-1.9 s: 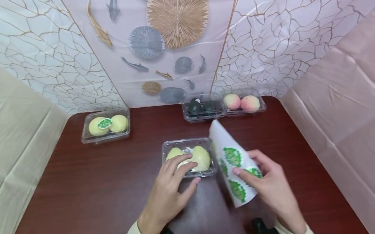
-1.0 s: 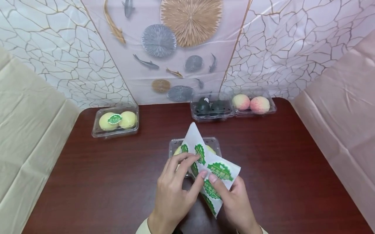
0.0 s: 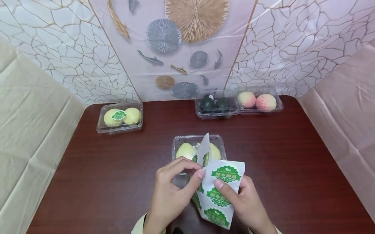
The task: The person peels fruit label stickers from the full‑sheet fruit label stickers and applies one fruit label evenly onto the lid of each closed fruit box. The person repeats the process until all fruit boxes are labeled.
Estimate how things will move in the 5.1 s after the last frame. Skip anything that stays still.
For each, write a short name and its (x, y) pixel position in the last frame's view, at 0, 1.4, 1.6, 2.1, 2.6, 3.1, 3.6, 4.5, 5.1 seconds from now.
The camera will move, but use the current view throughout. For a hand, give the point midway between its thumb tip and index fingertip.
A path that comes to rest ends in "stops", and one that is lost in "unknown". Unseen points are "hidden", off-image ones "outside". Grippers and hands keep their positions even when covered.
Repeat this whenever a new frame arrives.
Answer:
white sheet of green fruit labels: (216, 185) (245, 161) (249, 160) stops
green fruit label sticker: (206, 159) (190, 156) (200, 158) (202, 163) (204, 165) (200, 145) (200, 151) stops
green fruit label sticker: (226, 174) (256, 144) stops
left hand: (207, 170) (185, 157) (198, 165) (208, 172) (200, 163) (198, 145) (196, 150) stops
right hand: (217, 178) (250, 152) (218, 167) (211, 167) (214, 166) (211, 146) (211, 149) stops

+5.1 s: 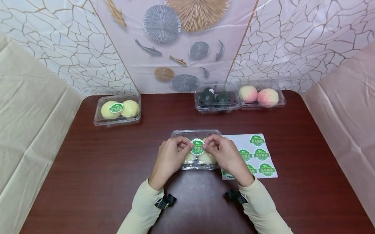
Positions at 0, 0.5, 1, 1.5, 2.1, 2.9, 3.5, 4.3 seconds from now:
clear box of yellow pears: (197, 150) (197, 150) (197, 150) (197, 150) (197, 150) (195, 144) (196, 145) (185, 142)
green fruit label sticker: (197, 147) (196, 144) (196, 142) (197, 143) (197, 144) (196, 145) (197, 145) (185, 140)
left hand: (196, 145) (195, 142) (195, 141) (195, 142) (195, 143) (198, 149) (196, 147) (184, 146)
right hand: (208, 146) (209, 142) (207, 141) (206, 143) (207, 143) (206, 155) (210, 158) (203, 147)

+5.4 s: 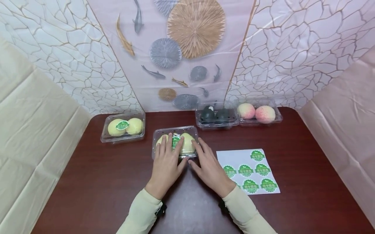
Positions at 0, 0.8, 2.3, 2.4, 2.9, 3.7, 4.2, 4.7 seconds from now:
clear box of yellow pears: (175, 143) (176, 142) (169, 127) stops
green fruit label sticker: (176, 142) (177, 141) hidden hidden (167, 122) stops
left hand: (188, 148) (187, 149) (181, 133) (181, 131) (205, 135) (208, 126) stops
right hand: (194, 150) (199, 143) (193, 153) (195, 153) (227, 115) (226, 103) (225, 107) (226, 108)

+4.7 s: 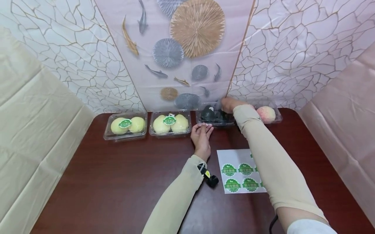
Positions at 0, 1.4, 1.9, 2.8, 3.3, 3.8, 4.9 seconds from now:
clear box of dark avocados: (216, 114) (215, 127) (217, 137) (208, 147) (196, 151) (192, 154) (190, 152)
left hand: (208, 124) (210, 141) (213, 155) (201, 150) (194, 152) (189, 155) (185, 162)
right hand: (227, 108) (224, 118) (224, 123) (228, 133) (221, 143) (235, 147) (260, 160)

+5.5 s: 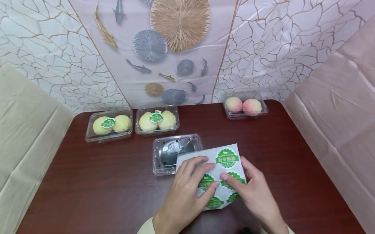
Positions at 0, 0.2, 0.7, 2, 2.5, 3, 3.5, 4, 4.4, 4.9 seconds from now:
white sheet of green fruit labels: (212, 175) (208, 176) (206, 178) (216, 181) (217, 186) (214, 184) (236, 162) (226, 164) stops
green fruit label sticker: (227, 158) (223, 157) (215, 157) (218, 166) (216, 171) (199, 165) (167, 155) (173, 156) (186, 170) (189, 170)
left hand: (218, 175) (216, 171) (210, 172) (217, 175) (215, 176) (197, 165) (166, 157) (171, 158) (187, 177) (186, 169)
right hand: (225, 166) (221, 165) (222, 168) (220, 177) (217, 179) (228, 169) (260, 149) (244, 149) (198, 177) (197, 171)

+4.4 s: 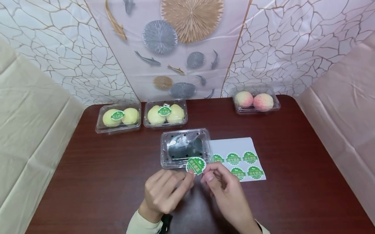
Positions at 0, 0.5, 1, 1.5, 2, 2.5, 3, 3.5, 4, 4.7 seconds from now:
green fruit label sticker: (196, 166) (199, 166) (196, 169) (191, 162) (187, 143) (186, 146) stops
left hand: (196, 173) (195, 165) (196, 167) (190, 162) (185, 143) (183, 147) (182, 149) (183, 149) (183, 148) (187, 153)
right hand: (207, 173) (206, 167) (204, 166) (201, 160) (198, 143) (198, 145) (197, 145) (197, 146) (197, 147) (196, 157)

